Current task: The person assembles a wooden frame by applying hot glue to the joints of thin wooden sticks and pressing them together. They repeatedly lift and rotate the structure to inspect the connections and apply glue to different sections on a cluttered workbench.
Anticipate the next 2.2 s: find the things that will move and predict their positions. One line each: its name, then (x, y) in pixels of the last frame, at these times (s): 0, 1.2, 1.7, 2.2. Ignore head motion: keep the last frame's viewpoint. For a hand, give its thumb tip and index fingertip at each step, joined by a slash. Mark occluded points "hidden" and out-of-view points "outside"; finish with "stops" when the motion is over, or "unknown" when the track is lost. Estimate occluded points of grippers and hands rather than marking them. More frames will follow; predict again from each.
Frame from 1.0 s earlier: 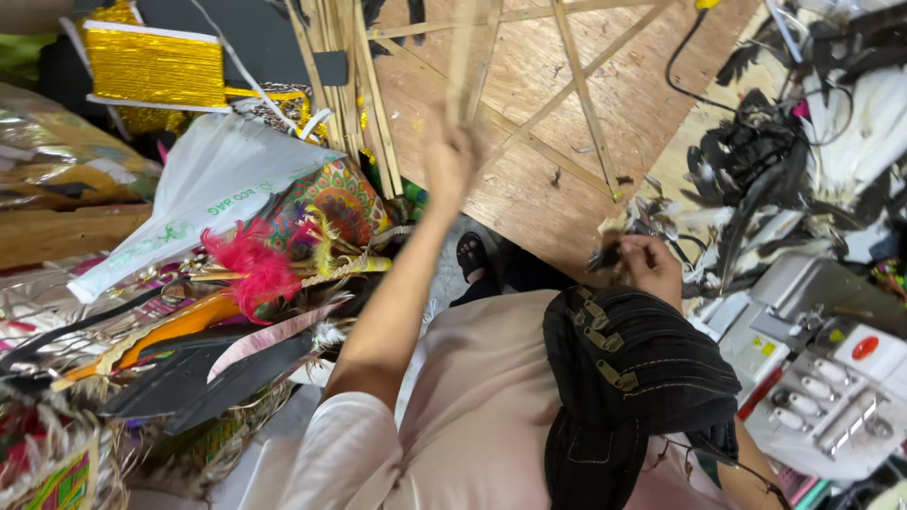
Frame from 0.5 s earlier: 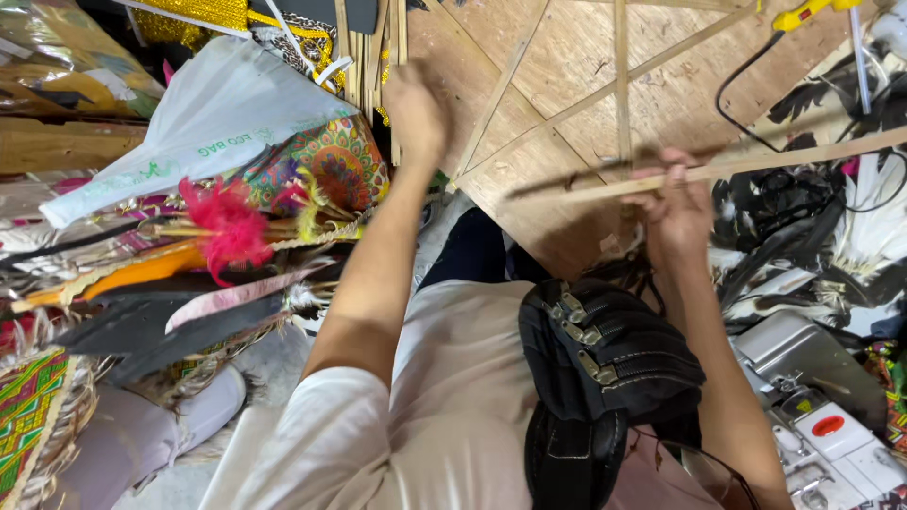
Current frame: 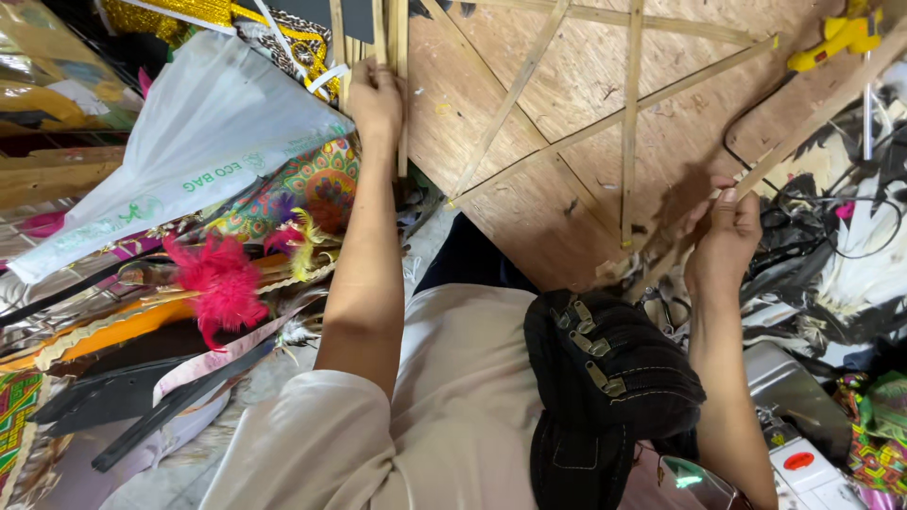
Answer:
thin wooden stick: (772, 159) (633, 172) hidden hidden
thin wooden stick: (380, 35) (490, 136) (492, 155) (510, 113)
left hand: (385, 66)/(392, 72) (500, 124)/(496, 121) (504, 131)/(494, 138) (511, 121)/(502, 127)
right hand: (732, 190)/(716, 184) (652, 94)/(651, 102) unknown

